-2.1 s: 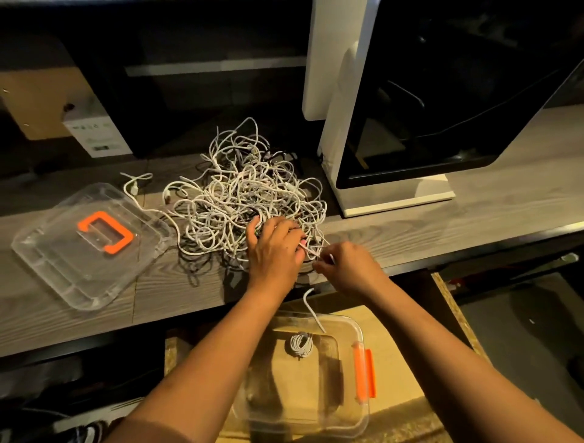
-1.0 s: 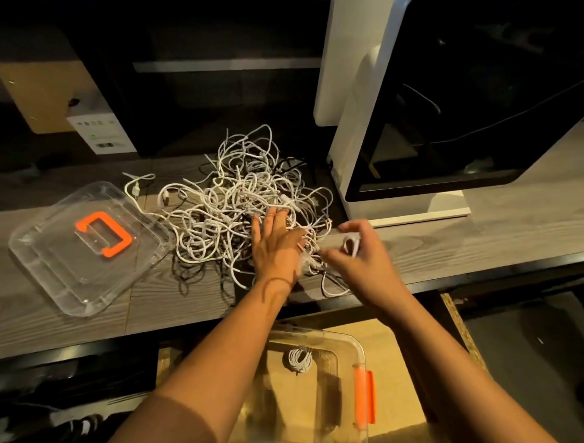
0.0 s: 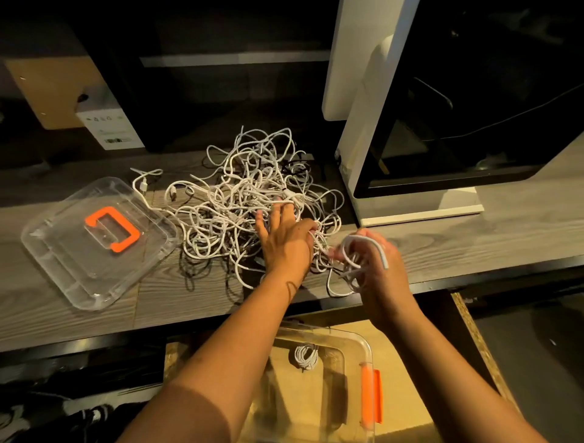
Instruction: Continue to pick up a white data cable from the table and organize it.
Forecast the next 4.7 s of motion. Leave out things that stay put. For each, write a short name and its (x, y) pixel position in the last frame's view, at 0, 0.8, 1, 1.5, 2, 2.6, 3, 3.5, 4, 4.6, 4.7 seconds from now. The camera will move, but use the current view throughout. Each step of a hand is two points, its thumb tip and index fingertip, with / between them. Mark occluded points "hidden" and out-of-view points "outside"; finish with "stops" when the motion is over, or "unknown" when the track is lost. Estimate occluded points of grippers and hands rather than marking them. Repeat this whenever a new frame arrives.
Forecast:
white data cable: (358, 255) (348, 254) (366, 255) (349, 269) (364, 244) (352, 256) (362, 262) (369, 278) (357, 278) (370, 300) (375, 296)
left hand: (312, 228)/(317, 222) (313, 231)/(319, 220) (320, 226)/(320, 222) (303, 223)/(304, 204) (311, 221)/(303, 207) (295, 229)/(295, 201) (316, 231)/(322, 228) (296, 239)/(304, 229) (310, 229)/(305, 228) (293, 244)/(298, 242) (292, 240)/(296, 243)
right hand: (347, 234)/(340, 245) (337, 239)/(326, 250) (353, 229)/(343, 238) (331, 270)/(335, 270) (329, 239)/(357, 240) (340, 247)/(344, 251) (348, 253)/(351, 261) (338, 267)/(340, 279) (315, 285)/(328, 275) (369, 242)/(350, 241) (369, 239)/(370, 250)

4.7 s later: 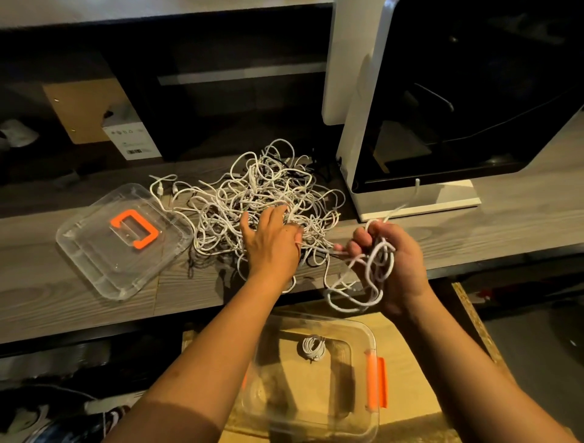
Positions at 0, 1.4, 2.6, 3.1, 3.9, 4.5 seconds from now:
white data cable: (367, 272) (391, 278) (322, 280) (314, 288) (330, 254) (315, 285)
left hand: (295, 231)/(299, 235) (351, 268)/(358, 271) (289, 231)/(307, 229) (292, 241)/(312, 235) (319, 257)/(324, 226) (291, 238)/(285, 255)
right hand: (360, 222)/(361, 231) (386, 235)/(366, 225) (316, 281)/(317, 293) (315, 302)/(312, 310) (344, 251)/(338, 261) (339, 286)/(336, 289)

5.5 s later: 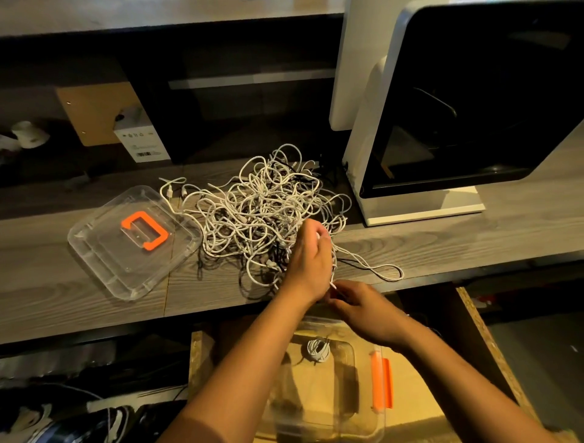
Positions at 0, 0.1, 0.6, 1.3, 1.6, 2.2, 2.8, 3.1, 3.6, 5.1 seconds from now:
white data cable: (332, 279) (339, 290) (345, 273) (351, 269) (357, 282) (340, 263) (331, 274) (338, 270) (312, 276) (299, 236)
clear plastic box with orange latches: (316, 376) (316, 376) (316, 376) (331, 382) (330, 374) (333, 378) (365, 377) (359, 367) (359, 367) (356, 352)
left hand: (325, 231)/(329, 238) (327, 242)/(332, 247) (333, 241)/(327, 244) (313, 265)/(319, 257) (342, 268)/(345, 272) (322, 253)/(342, 252) (327, 267)/(329, 247) (330, 277)/(341, 251) (287, 201)/(294, 210) (303, 188)/(310, 192)
right hand: (325, 296)/(322, 300) (333, 296)/(330, 297) (348, 276)/(348, 280) (368, 267)/(367, 275) (377, 296)/(376, 302) (372, 292)/(375, 304) (364, 265)/(356, 279) (373, 250)/(367, 264) (333, 299)/(342, 310) (296, 306)/(304, 309)

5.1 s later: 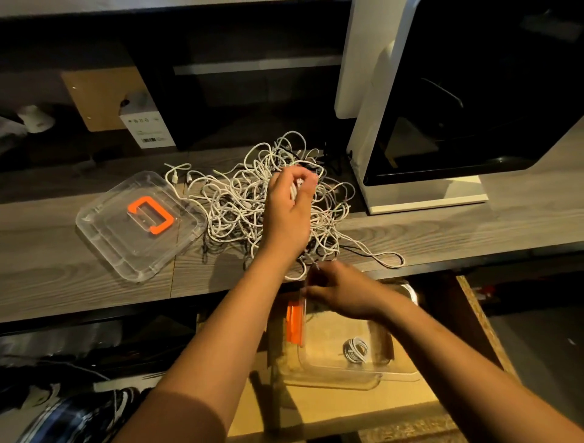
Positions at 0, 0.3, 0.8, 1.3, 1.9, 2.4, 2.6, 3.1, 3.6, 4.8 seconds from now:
white data cable: (303, 219) (323, 250) (329, 235) (313, 227) (321, 245) (330, 221) (325, 222) (333, 258) (335, 224) (333, 239)
left hand: (308, 172)/(315, 176) (312, 198)/(301, 208) (316, 255)/(318, 243) (321, 208)/(333, 188) (324, 196)/(302, 211) (322, 235)/(342, 218) (329, 194)/(347, 180) (326, 206)/(321, 207) (337, 246)/(317, 214) (350, 179)/(375, 222)
right hand: (299, 288)/(306, 291) (329, 267)/(320, 263) (355, 220)/(357, 225) (344, 225)/(350, 248) (328, 248)/(330, 252) (362, 201)/(365, 207) (338, 227)/(339, 252) (331, 263)/(337, 268) (359, 206)/(354, 214) (330, 236)/(336, 227)

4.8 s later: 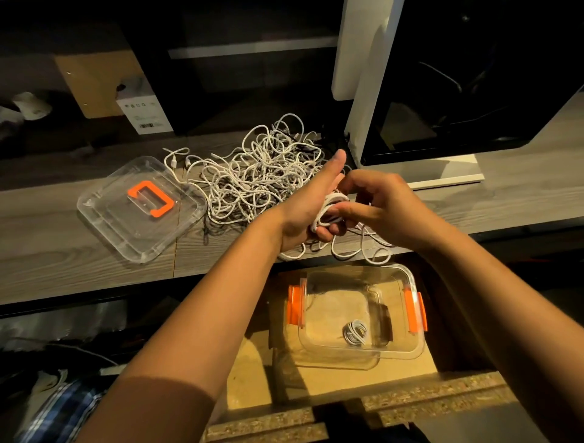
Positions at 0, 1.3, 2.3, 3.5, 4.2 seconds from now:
white data cable: (329, 211) (343, 189) (338, 229) (339, 210) (325, 219)
left hand: (346, 151)/(370, 195) (338, 177)/(333, 188) (330, 216)/(342, 218) (325, 200)/(335, 211) (314, 214)/(319, 218)
right hand: (327, 208)/(332, 201) (334, 201)/(326, 221) (325, 202)/(328, 213) (326, 184)/(330, 195) (328, 204)/(328, 211)

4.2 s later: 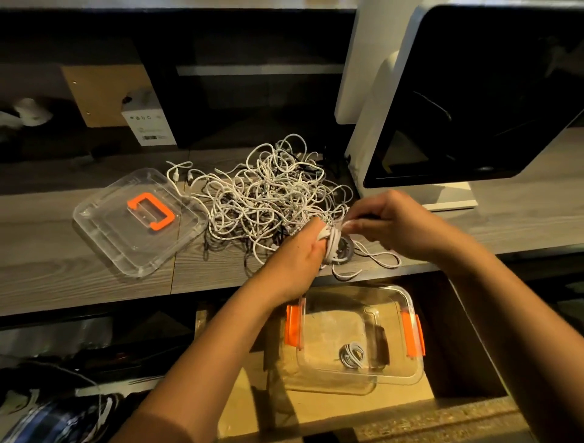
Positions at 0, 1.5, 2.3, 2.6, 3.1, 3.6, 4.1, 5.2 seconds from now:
white data cable: (334, 242) (330, 259) (298, 233) (308, 232) (328, 242) (334, 253) (338, 244) (334, 251)
left hand: (323, 236)/(327, 241) (320, 251)/(329, 257) (303, 234)/(328, 225) (312, 236)/(333, 231) (326, 245)/(354, 236) (333, 251)/(362, 250) (324, 242)/(341, 234) (330, 245)/(335, 253)
right hand: (338, 227)/(337, 234) (340, 238)/(339, 239) (335, 242)/(316, 237) (327, 234)/(319, 240) (338, 253)/(366, 267) (342, 259)/(361, 278) (353, 243)/(339, 238) (345, 244)/(342, 244)

